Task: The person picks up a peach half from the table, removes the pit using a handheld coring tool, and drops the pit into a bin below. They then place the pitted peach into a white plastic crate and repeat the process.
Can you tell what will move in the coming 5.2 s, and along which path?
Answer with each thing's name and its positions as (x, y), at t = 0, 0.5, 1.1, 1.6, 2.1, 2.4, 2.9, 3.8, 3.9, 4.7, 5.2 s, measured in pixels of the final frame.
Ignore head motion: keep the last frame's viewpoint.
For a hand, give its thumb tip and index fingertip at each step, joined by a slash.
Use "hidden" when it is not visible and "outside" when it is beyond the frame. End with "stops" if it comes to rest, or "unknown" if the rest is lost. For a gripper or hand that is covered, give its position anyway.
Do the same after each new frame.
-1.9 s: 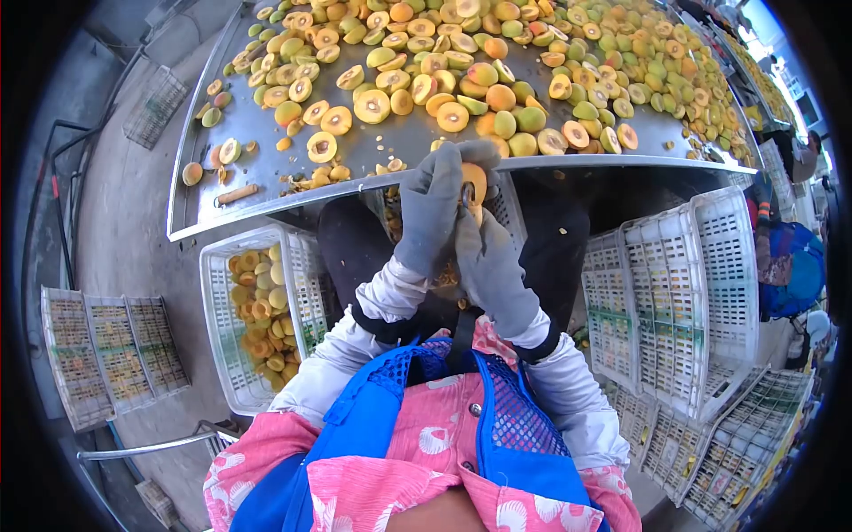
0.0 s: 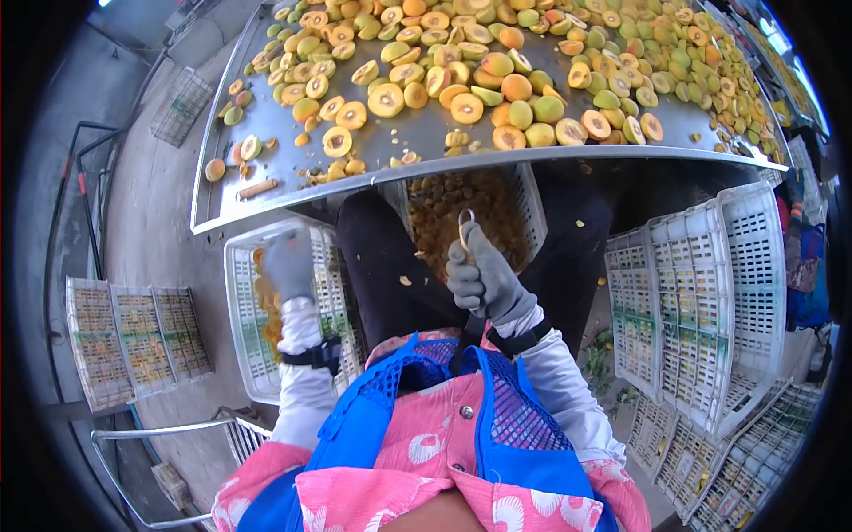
coring tool with pale wooden handle: (465, 234) (542, 218) (513, 176) (530, 197) (527, 208) (502, 221) (465, 216) (467, 191) (469, 195) (478, 229) (503, 221)
peach half: (466, 108) (482, 126) (504, 154) (522, 173) (530, 182) (516, 187) hidden hidden hidden hidden hidden
peach half: (453, 94) (459, 69) (431, 133) (431, 133) (431, 133) (431, 133) (431, 133) (456, 165) (462, 170) hidden hidden
left hand: (299, 227)/(295, 223) (472, 111)/(470, 90) (491, 145)/(500, 133) (531, 162)/(543, 151) (523, 141)/(543, 165) (507, 155)/(537, 180) (338, 178)/(326, 162) (433, 143)/(473, 148) (436, 147)/(475, 149) (353, 210)/(352, 205) (393, 99)/(372, 81)
right hand: (474, 221)/(459, 258) (544, 216)/(526, 240) (502, 181)/(498, 196) (517, 202)/(515, 207) (520, 200)/(502, 229) (516, 198)/(492, 243) (473, 205)/(457, 241) (454, 198)/(455, 197) (455, 202)/(456, 200) (486, 212)/(472, 249) (494, 222)/(485, 239)

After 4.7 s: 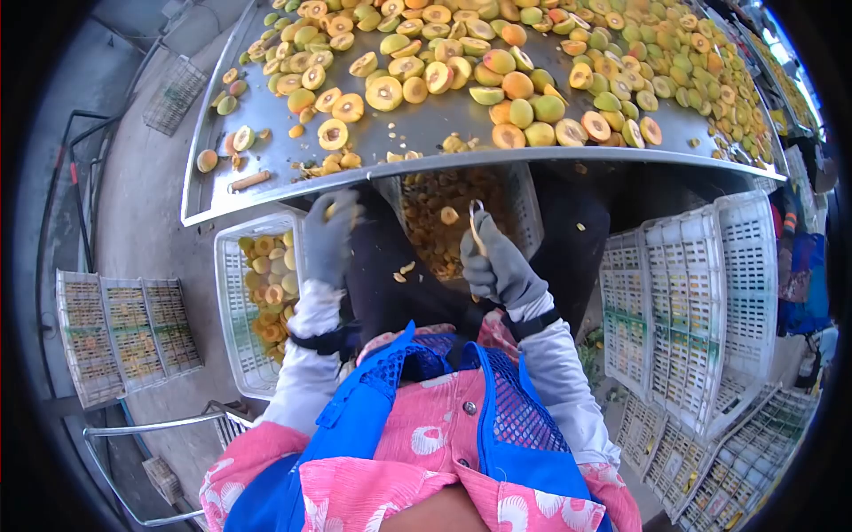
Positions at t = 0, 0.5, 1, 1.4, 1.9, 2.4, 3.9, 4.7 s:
coring tool with pale wooden handle: (477, 229) (501, 221) (472, 165) (476, 189) (466, 202) (469, 207) (477, 228) (473, 223)
peach half: (383, 93) (388, 88) (452, 146) (457, 173) (459, 180) (456, 178) (469, 191) (420, 205)
left hand: (348, 206)/(348, 200) (391, 92)/(370, 73) (437, 137)/(439, 131) (446, 145)/(462, 145) (441, 155)/(462, 153) (439, 153)/(454, 145) (485, 172)/(492, 181) (392, 179)/(421, 180)
right hand: (485, 211)/(469, 249) (492, 221)/(482, 238) (461, 167)/(452, 178) (466, 199)/(469, 197) (454, 215)/(465, 208) (446, 214)/(456, 216) (473, 226)/(468, 262) (482, 225)/(465, 261)

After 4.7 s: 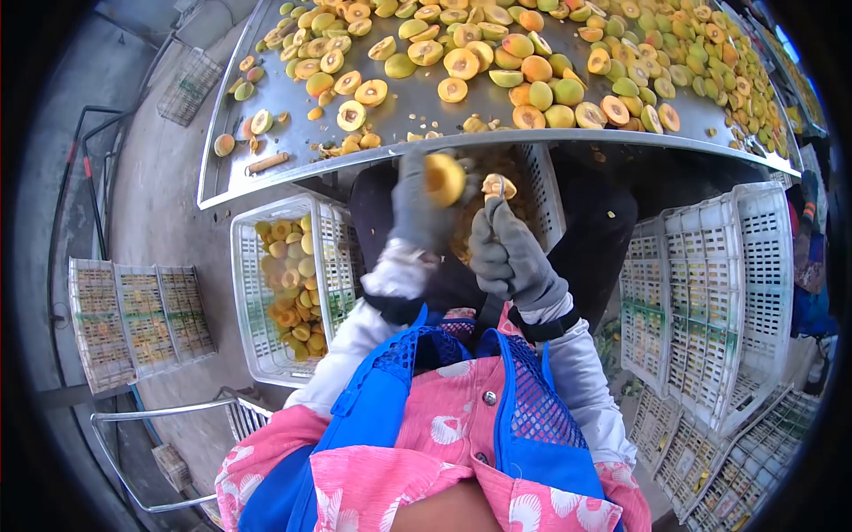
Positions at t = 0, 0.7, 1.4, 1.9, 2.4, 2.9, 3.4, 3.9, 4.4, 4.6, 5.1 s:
coring tool with pale wooden handle: (495, 197) (493, 191) (496, 163) (491, 196) (486, 203) (508, 162) (499, 140) (483, 185) (485, 195) (485, 201) (498, 191)
peach half: (453, 90) (454, 85) (487, 137) (492, 172) (407, 194) hidden hidden hidden hidden hidden hidden
peach half: (461, 64) (461, 64) (461, 64) (461, 64) (461, 64) (468, 69) (489, 109) (473, 156) (465, 164) (455, 167) (472, 181)
left hand: (413, 152)/(443, 155) (454, 85)/(437, 74) (495, 130)/(488, 112) (482, 124)/(510, 165) (389, 167)/(402, 176) (458, 80)/(440, 67) (482, 98)/(491, 96) (452, 124)/(484, 129) (466, 145)/(479, 127) (476, 146)/(478, 133) (472, 152)/(489, 153)
right hand: (504, 199)/(487, 236) (496, 189)/(483, 218) (481, 177)/(475, 181) (481, 198)/(468, 227) (502, 196)/(488, 230) (509, 161)/(498, 187) (489, 152)/(497, 158) (464, 200)/(482, 196) (463, 199)/(453, 208) (462, 204)/(463, 201) (485, 197)/(492, 210)

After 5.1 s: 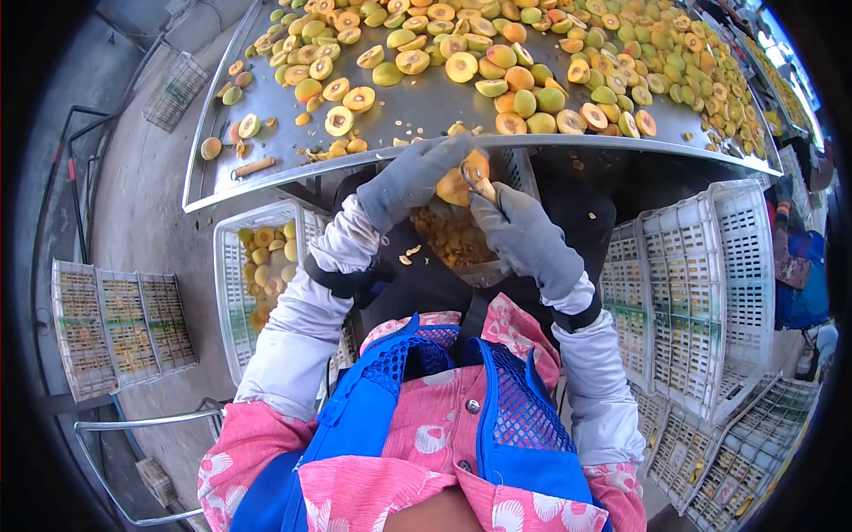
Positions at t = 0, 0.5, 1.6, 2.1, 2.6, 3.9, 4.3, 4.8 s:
coring tool with pale wooden handle: (485, 189) (496, 193) (497, 193) (484, 196) (429, 243) (483, 171) (480, 186) (473, 213)
peach half: (462, 178) (482, 169) (509, 178) (456, 171) hidden hidden hidden hidden
peach half: hidden hidden hidden hidden hidden (476, 148) (478, 159) (485, 180)
left hand: (461, 152)/(476, 154) (482, 153)/(494, 143) (508, 141)/(524, 155) (437, 150)/(462, 149) (446, 166)/(440, 130) (458, 119)/(490, 127) (461, 122)/(493, 141) (480, 146)/(504, 176)
right hand: (473, 194)/(479, 208) (485, 198)/(476, 213) (493, 192)/(480, 238) (484, 203)/(471, 244) (443, 207)/(436, 246) (475, 177)/(460, 183) (467, 186)/(456, 204) (488, 186)/(470, 235)

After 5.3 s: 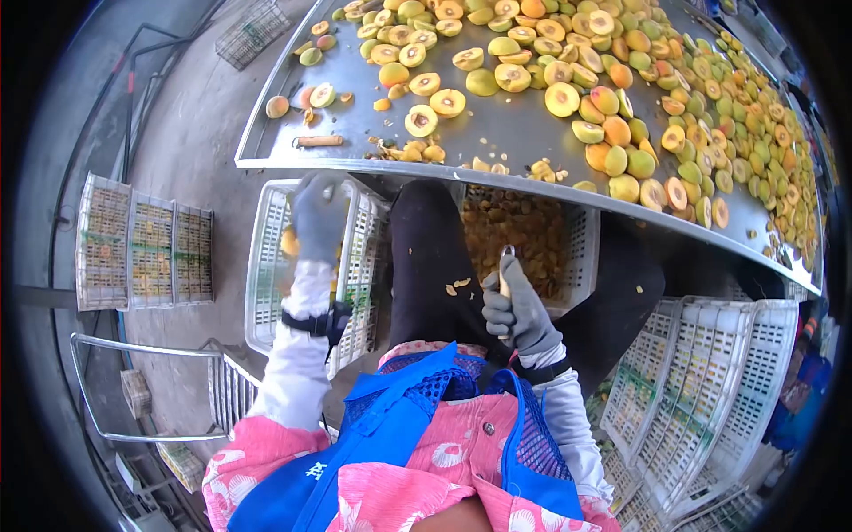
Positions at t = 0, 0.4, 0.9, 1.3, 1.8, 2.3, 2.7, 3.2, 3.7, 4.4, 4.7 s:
coring tool with pale wooden handle: (506, 273) (538, 261) (549, 170) (515, 138) (509, 143) (495, 156) (500, 147) (503, 154) (506, 161) stops
coring tool with brown handle: hidden hidden hidden (371, 1) (371, 1) (362, 31) (356, 53) (539, 141) (616, 223) (602, 247) (600, 249)
peach half: (421, 121) (463, 134) (395, 149) (337, 137) (342, 69) hidden hidden hidden hidden hidden hidden
peach half: (447, 102) (447, 102) (447, 102) (447, 102) (447, 102) (447, 102) (447, 102) (483, 158) (596, 192) (585, 216) (591, 215)
left hand: (349, 182)/(345, 170) (464, 128)/(455, 122) (387, 131)/(385, 131) (339, 120)/(327, 127) (344, 56)/(344, 56) (382, 3)/(370, 8) (360, 42)/(364, 40) (520, 111)/(526, 120) (614, 187)/(629, 171) (624, 228)/(622, 199) (602, 184)/(616, 196)
right hand: (514, 258)/(494, 286) (530, 257)/(518, 269) (533, 182)/(543, 174) (513, 143)/(523, 133) (503, 147)/(512, 131) (495, 150)/(510, 137) (502, 143)/(516, 138) (553, 128)/(538, 134) (624, 248)/(606, 249) (599, 265)/(586, 275) (593, 263)/(586, 268)

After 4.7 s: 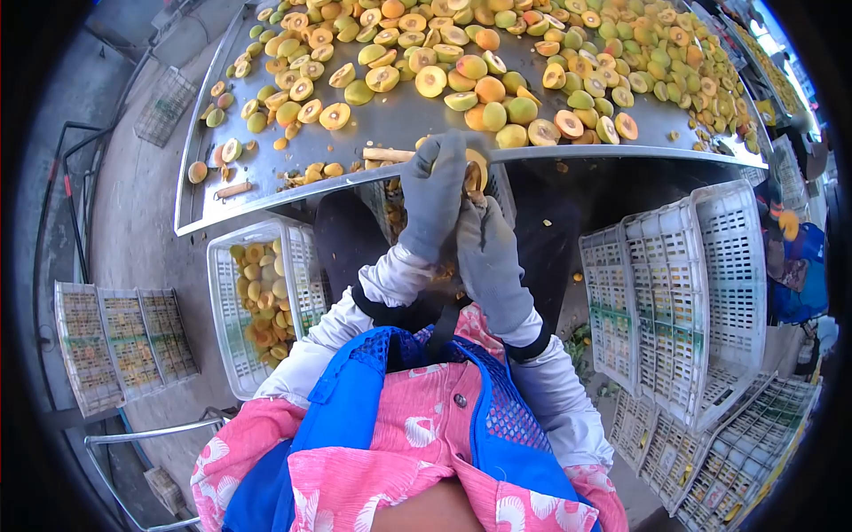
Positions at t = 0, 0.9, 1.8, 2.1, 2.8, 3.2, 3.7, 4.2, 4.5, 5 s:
coring tool with brown handle: (475, 194) (476, 210) (477, 201) (480, 203) (466, 187) (434, 198) (491, 181) (527, 110) (540, 122) (536, 111)
bunch of peach halves: hidden hidden hidden hidden hidden hidden (383, 46) (430, 63) (439, 65) (459, 58)
left hand: (447, 136)/(472, 142) (477, 144)/(495, 160) (484, 129)/(503, 148) (487, 132)/(505, 153) (452, 126)/(489, 145) (257, 226)/(252, 226) (389, 36)/(376, 28) (424, 43)/(421, 34) outside/(358, 2) (455, 39)/(449, 30)
right hand: (466, 208)/(467, 216) (471, 209)/(450, 233) (474, 195)/(455, 220) (475, 197)/(458, 229) (471, 186)/(453, 226) (440, 194)/(429, 236) (486, 182)/(476, 195) (515, 110)/(518, 114) (524, 122)/(524, 124) (522, 112)/(523, 112)

